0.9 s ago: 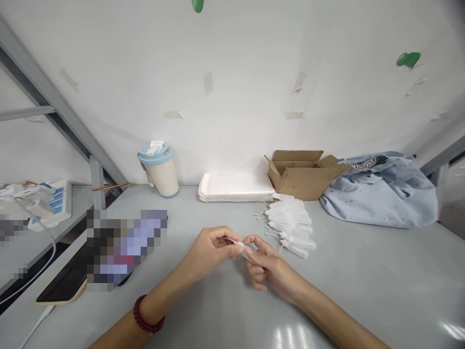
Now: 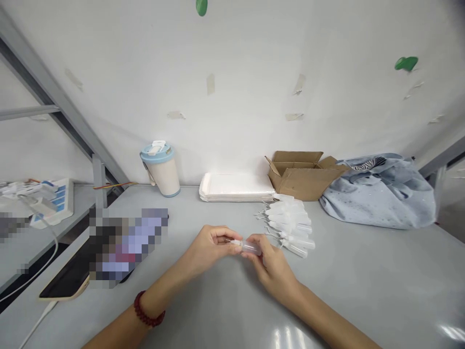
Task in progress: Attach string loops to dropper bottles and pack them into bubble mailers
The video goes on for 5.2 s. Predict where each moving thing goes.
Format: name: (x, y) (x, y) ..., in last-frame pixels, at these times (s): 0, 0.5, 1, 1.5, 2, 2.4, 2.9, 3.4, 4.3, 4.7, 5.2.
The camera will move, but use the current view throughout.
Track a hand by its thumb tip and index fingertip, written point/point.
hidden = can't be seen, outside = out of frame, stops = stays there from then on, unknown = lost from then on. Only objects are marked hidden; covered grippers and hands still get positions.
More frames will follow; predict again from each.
small translucent dropper bottle: (248, 248) (248, 248) (249, 250) (249, 245) (250, 247) (250, 247) (251, 249) (254, 254) (258, 231) (259, 232) (257, 235)
left hand: (243, 249)/(243, 242) (242, 246)/(242, 240) (242, 241)/(240, 255) (244, 245)/(248, 241) (244, 248)/(247, 253) (243, 242)/(238, 261) (244, 250)/(245, 258) (246, 250)/(237, 267) (238, 231)/(236, 243) (233, 223)/(237, 239) (236, 228)/(237, 245)
right hand: (245, 252)/(246, 247) (246, 241)/(247, 251) (245, 252)/(245, 251) (248, 246)/(247, 248) (253, 239)/(258, 254) (251, 249)/(249, 251) (252, 235)/(264, 251) (253, 235)/(259, 252) (261, 230)/(256, 234) (263, 228)/(258, 237) (260, 237)/(254, 237)

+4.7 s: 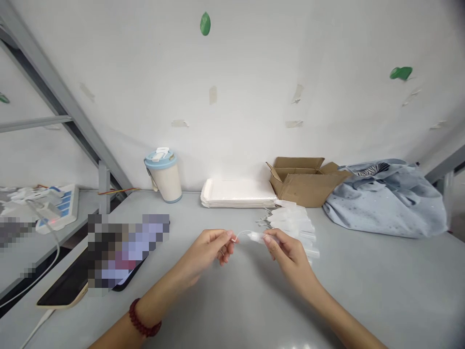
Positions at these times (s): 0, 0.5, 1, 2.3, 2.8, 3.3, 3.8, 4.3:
small translucent dropper bottle: (261, 238) (259, 242) (258, 244) (257, 243) (254, 249) (254, 247) (255, 251) (232, 232)
left hand: (234, 230)/(239, 246) (237, 234)/(238, 252) (239, 236)/(240, 256) (236, 232)/(238, 253) (242, 243)/(241, 259) (239, 242)/(241, 257) (242, 248)/(239, 261) (223, 228)/(221, 239)
right hand: (265, 235)/(260, 244) (261, 244)/(256, 244) (261, 246)/(255, 244) (259, 246)/(254, 244) (261, 251)/(254, 249) (258, 250)/(252, 245) (259, 250)/(252, 251) (277, 227)/(277, 216)

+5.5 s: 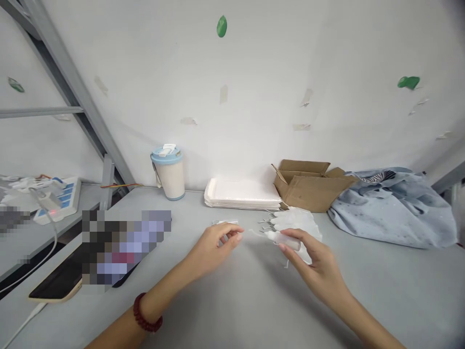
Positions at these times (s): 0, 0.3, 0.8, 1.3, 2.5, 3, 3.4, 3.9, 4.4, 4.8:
small translucent dropper bottle: (283, 239) (280, 245) (280, 246) (278, 252) (274, 250) (275, 257) (278, 256) (246, 237) (235, 233) (234, 226)
left hand: (239, 235)/(245, 234) (247, 246)/(252, 255) (252, 250)/(256, 260) (250, 254)/(256, 265) (250, 252)/(254, 262) (252, 258)/(253, 271) (252, 249)/(251, 265) (229, 230)/(226, 242) (215, 230)/(212, 242) (228, 233)/(232, 223)
right hand: (285, 247)/(281, 237) (279, 250)/(274, 246) (279, 251)/(273, 251) (276, 258)/(269, 255) (276, 259)/(267, 249) (273, 262)/(264, 253) (273, 259)/(265, 250) (279, 247)/(273, 240) (289, 234)/(283, 222) (289, 235)/(281, 228)

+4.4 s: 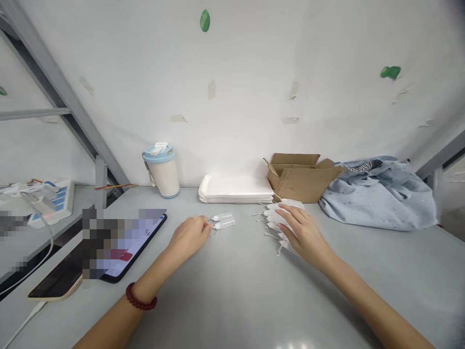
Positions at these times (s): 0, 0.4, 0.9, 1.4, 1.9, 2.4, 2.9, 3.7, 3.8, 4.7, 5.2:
small translucent dropper bottle: hidden hidden hidden hidden hidden hidden (266, 239) (264, 247) (264, 247) (265, 246) (267, 254)
left hand: (209, 225)/(207, 236) (223, 227)/(226, 217) (217, 221)/(222, 211) (219, 223)/(223, 212) (225, 227)/(230, 215) (227, 228)/(232, 216) (240, 231)/(242, 223) (247, 241)/(250, 243) (247, 241)/(249, 242) (244, 239)/(246, 241) (243, 250)/(251, 245)
right hand: (280, 224)/(274, 213) (280, 225)/(273, 220) (268, 227)/(265, 220) (264, 230)/(261, 225) (264, 229)/(261, 228) (267, 225)/(261, 220) (267, 238)/(267, 244) (261, 246)/(264, 252) (261, 246)/(264, 252) (262, 243)/(264, 250) (263, 250)/(268, 253)

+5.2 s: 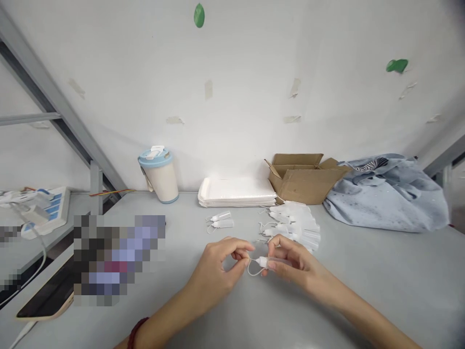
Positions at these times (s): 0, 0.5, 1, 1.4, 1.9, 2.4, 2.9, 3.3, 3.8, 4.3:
small translucent dropper bottle: (272, 264) (271, 265) (270, 261) (270, 266) (272, 261) (266, 263) (228, 231) (225, 227) stops
left hand: (246, 259)/(254, 253) (246, 262)/(258, 260) (248, 254)/(251, 267) (250, 260)/(253, 274) (248, 248)/(250, 263) (248, 258)/(248, 269) (214, 233)/(210, 244) (211, 229)/(207, 240) (211, 226)/(207, 234) (243, 243)/(246, 242)
right hand: (268, 260)/(273, 262) (266, 264)/(272, 267) (268, 260)/(272, 264) (266, 265)/(274, 269) (269, 261)/(277, 265) (264, 264)/(268, 268) (279, 237)/(269, 233) (281, 236)/(269, 229) (284, 232)/(273, 226) (282, 234)/(276, 232)

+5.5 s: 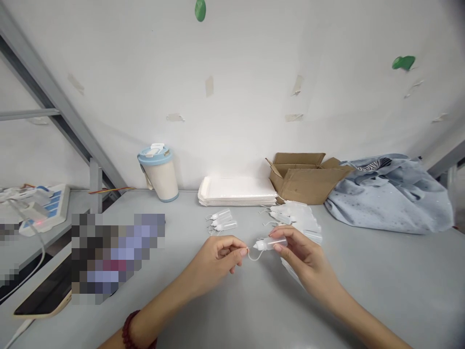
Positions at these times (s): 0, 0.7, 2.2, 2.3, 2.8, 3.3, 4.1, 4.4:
small translucent dropper bottle: (271, 243) (270, 243) (267, 260) (267, 260) (268, 258) (257, 254) (231, 233) (231, 231)
left hand: (248, 250)/(250, 260) (247, 250)/(249, 261) (247, 263)/(249, 278) (249, 263)/(251, 278) (253, 257)/(250, 273) (243, 253)/(241, 266) (217, 232)/(215, 234) (219, 235)/(217, 238)
right hand: (277, 242)/(271, 239) (276, 244)/(271, 241) (272, 262)/(258, 261) (272, 264)/(258, 262) (274, 258)/(261, 255) (268, 269)/(256, 252) (287, 253)/(306, 272) (289, 258)/(302, 276)

